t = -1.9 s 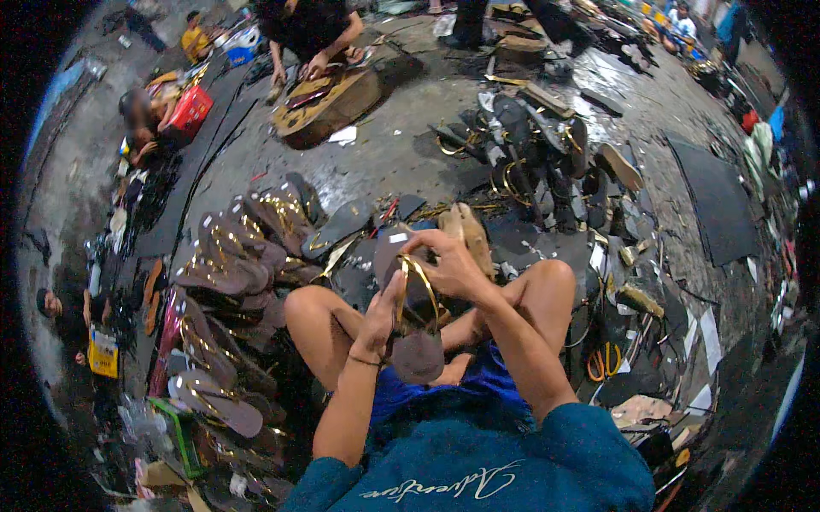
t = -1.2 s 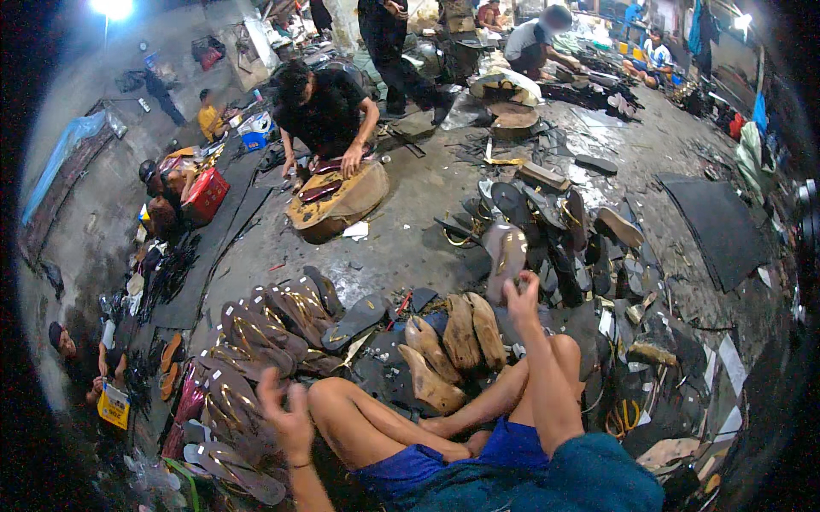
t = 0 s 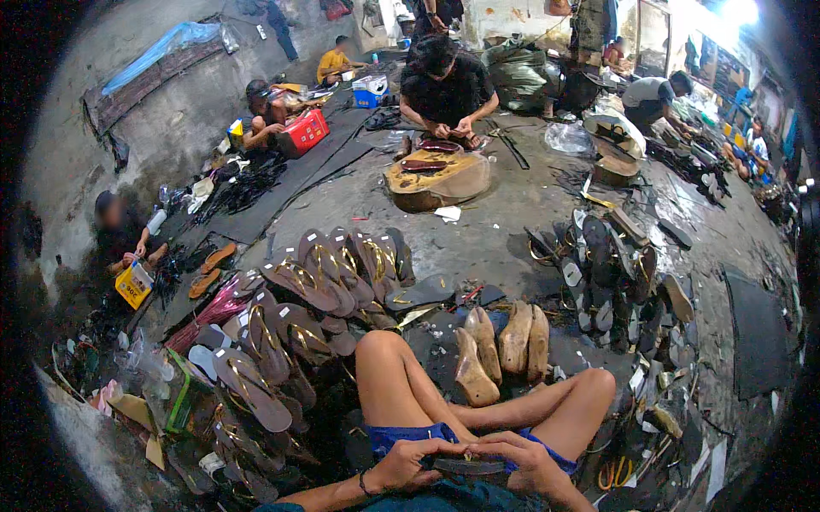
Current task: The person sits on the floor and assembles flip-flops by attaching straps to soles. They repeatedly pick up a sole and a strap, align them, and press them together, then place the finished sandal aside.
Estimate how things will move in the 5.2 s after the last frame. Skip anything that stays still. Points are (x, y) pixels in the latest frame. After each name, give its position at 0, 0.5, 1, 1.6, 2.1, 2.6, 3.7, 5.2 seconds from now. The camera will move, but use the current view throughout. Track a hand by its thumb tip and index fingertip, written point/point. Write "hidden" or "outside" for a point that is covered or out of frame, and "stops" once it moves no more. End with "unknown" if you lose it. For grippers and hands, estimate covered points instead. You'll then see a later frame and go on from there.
brown flip-flop with gold straps: (468, 463) (456, 411) (442, 379) (424, 380) (428, 382) (423, 376) (419, 395) (428, 377)
wooden shoe last: (538, 343) (538, 343) (538, 343) (538, 343) (539, 338) (491, 393) (440, 418) (439, 380)
left hand: (451, 473)/(460, 448) (453, 418)/(444, 386) (455, 384)/(460, 372) (430, 370)/(441, 360) (436, 385)/(440, 372) (421, 368)/(434, 365) (395, 387)/(428, 376) (420, 393)/(438, 381)
right hand: (491, 486)/(475, 451) (477, 435)/(495, 389) (505, 349)/(521, 331) (508, 345)/(514, 334) (533, 359)/(547, 348) (527, 443)/(512, 428) (461, 470)/(478, 435) (443, 447)/(478, 397)

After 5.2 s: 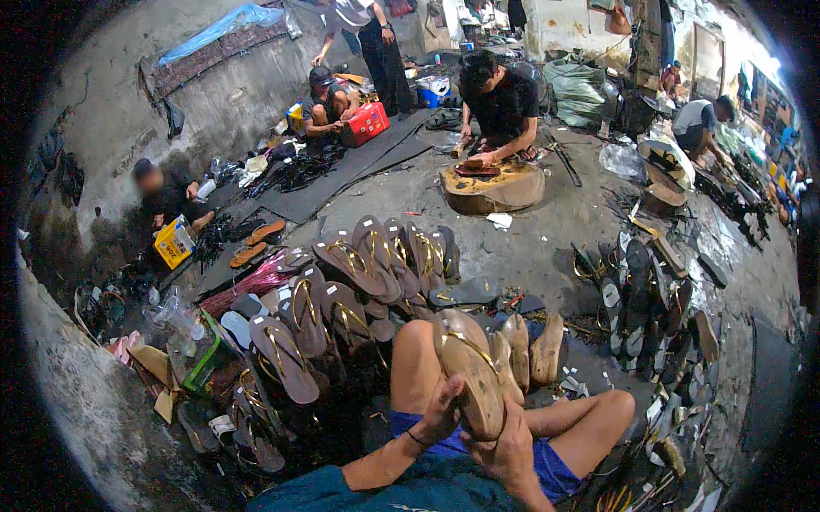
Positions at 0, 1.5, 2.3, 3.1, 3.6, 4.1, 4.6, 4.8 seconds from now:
brown flip-flop with gold straps: (461, 371) (450, 367) (516, 434) (503, 401) (516, 374) (477, 310) (513, 384) (465, 315)
wooden shoe last: (471, 375) (466, 378) (530, 462) (535, 419) (529, 415) (528, 394) (594, 366) (594, 366)
left hand: (451, 386)/(468, 378) (482, 431)/(436, 356) (478, 463)/(491, 467) (457, 436)/(462, 406) (471, 428)/(480, 382) (452, 291)/(483, 303) (511, 364)/(518, 367) (442, 332)/(437, 303)
right hand: (464, 441)/(507, 396) (455, 459)/(499, 415) (521, 483)/(529, 452) (460, 436)/(496, 413) (524, 434)/(538, 401) (537, 426)/(547, 399) (518, 356)/(522, 341) (544, 326)/(560, 305)

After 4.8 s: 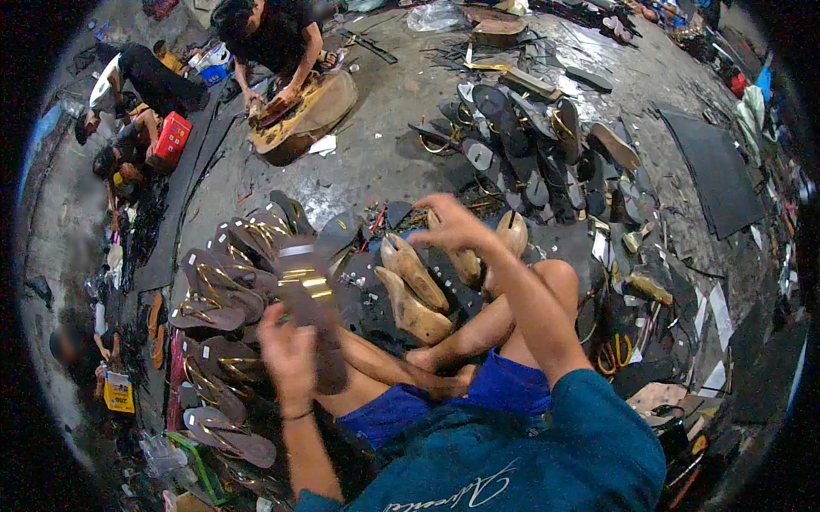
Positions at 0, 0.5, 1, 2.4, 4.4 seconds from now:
brown flip-flop with gold straps: (309, 307) (278, 341) (251, 371) stops
brown flip-flop with gold straps: hidden (430, 171) (371, 347) (386, 401) (362, 358)
wooden shoe last: (413, 271) (413, 271) (413, 271) (413, 271) (382, 358)
left hand: (308, 330)/(284, 305) (301, 316)/(279, 293) (379, 359)/(359, 337) (367, 393)/(366, 381) (381, 383)/(368, 346)
right hand: (414, 240)/(419, 206) (458, 204)/(457, 191) (392, 357)/(395, 340) (436, 262)/(450, 233) (426, 435)/(425, 377)

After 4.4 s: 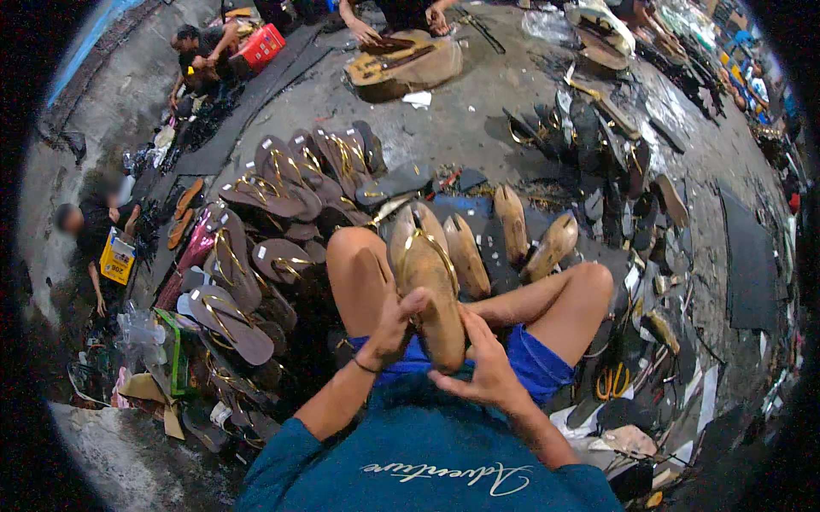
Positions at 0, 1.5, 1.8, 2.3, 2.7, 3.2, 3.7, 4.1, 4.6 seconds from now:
brown flip-flop with gold straps: (413, 275) (489, 348) (479, 321) (459, 315) (455, 279) (403, 233) (455, 256) (253, 210) (236, 203)
wooden shoe last: (428, 284) (512, 366) (504, 348) (493, 310) (482, 278) (492, 255) (492, 245) (492, 238) (492, 238)
left hand: (423, 303)/(413, 272) (459, 378)/(476, 368) (445, 380)/(458, 374) (429, 365)/(424, 331) (424, 302)/(427, 260) (361, 201)/(416, 190) (432, 255)/(422, 229) (271, 203)/(230, 187) (383, 207)/(389, 177)
right hand: (442, 371)/(466, 312) (518, 369)/(518, 345) (502, 355)/(506, 329) (435, 363)/(447, 330) (477, 322)/(492, 280) (495, 268)/(507, 252) (474, 223)/(477, 203) (387, 258)/(389, 245) (554, 197)/(564, 183)

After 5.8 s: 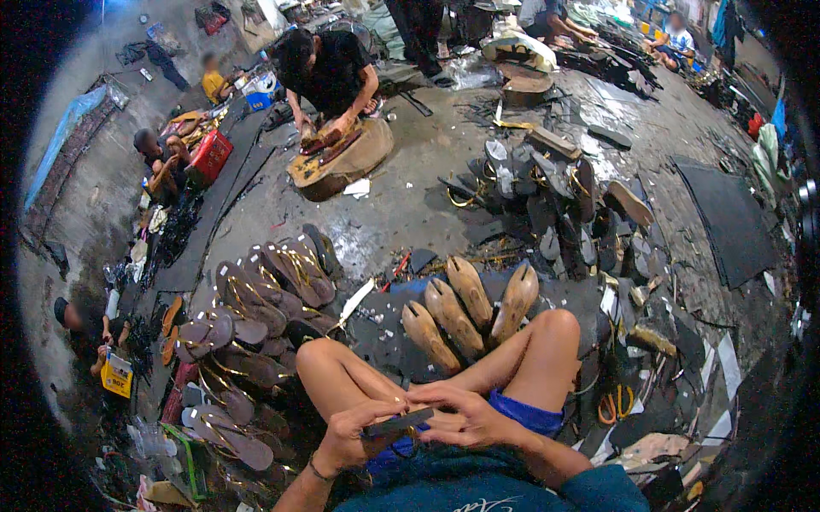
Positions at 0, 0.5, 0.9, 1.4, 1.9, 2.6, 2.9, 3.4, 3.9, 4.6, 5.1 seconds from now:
brown flip-flop with gold straps: (398, 422) (396, 456) (381, 423) (369, 380) (370, 402) (391, 377) (416, 410) (397, 408) (452, 428) (472, 379) (397, 370)
wooden shoe last: (429, 337) (429, 337) (423, 329) (436, 410) (383, 399) (400, 378) (393, 432) (373, 442) (479, 449) (504, 402) (428, 379)
left hand: (396, 429)/(395, 399) (393, 470)/(390, 450) (373, 415)/(371, 402) (364, 375)/(380, 359) (352, 395)/(388, 379) (382, 382)/(379, 364) (385, 420)/(387, 388) (380, 384)/(356, 336) (422, 442)/(430, 451) (421, 433)/(436, 411) (375, 423)/(380, 391)
right hand: (428, 431)/(418, 394) (430, 469)/(405, 446) (419, 357)/(426, 326) (460, 428)/(456, 404) (394, 427)/(404, 396) (416, 449)/(432, 396) (421, 444)/(411, 423) (411, 458)/(399, 454) (513, 467)/(463, 438) (480, 439)/(476, 383) (436, 424)/(447, 361)

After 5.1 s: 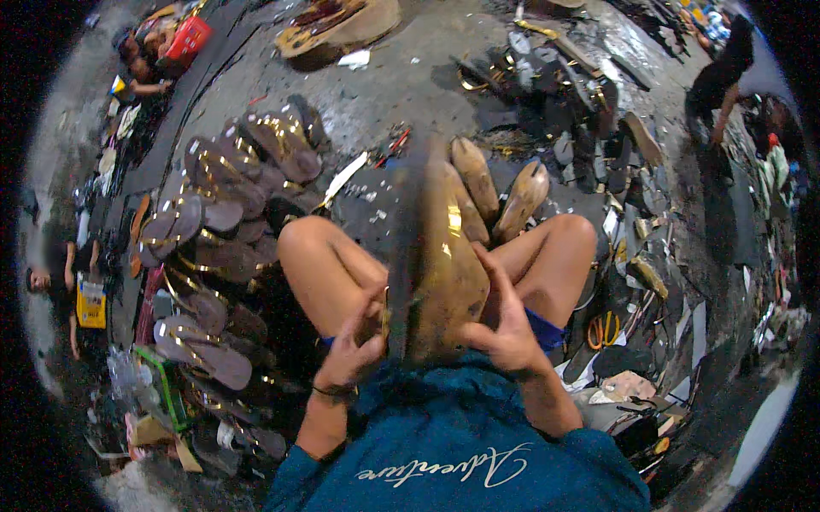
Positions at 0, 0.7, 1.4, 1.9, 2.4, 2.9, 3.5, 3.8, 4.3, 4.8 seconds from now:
brown flip-flop with gold straps: (406, 256) (376, 235) (192, 314) stops
brown flip-flop with gold straps: hidden hidden (549, 149) (415, 187) (414, 269) (448, 349) (426, 339) (426, 320) (367, 259) (364, 271)
wooden shoe last: (445, 269) (440, 187) (415, 213) stops
wooden shoe last: (474, 177) (474, 177) (474, 177) (474, 177) (474, 177) (474, 177) (474, 177) (476, 171) (414, 309) (383, 271)
left hand: (375, 325)/(377, 283) (340, 220)/(392, 206) (179, 298)/(138, 289) (412, 163)/(394, 143) (409, 285)/(405, 247) (425, 358)/(430, 318) (408, 354)/(403, 327) (427, 331)/(432, 306) (344, 266)/(390, 247) (345, 274)/(382, 255)
right hand: (464, 328)/(470, 247) (429, 201)/(433, 174) (526, 155)/(541, 151) (472, 259)/(473, 232) (438, 285)/(437, 267) (476, 336)/(468, 301) (465, 327)/(436, 291) (479, 189)/(489, 179) (443, 348)/(450, 307) (397, 319)/(410, 273)

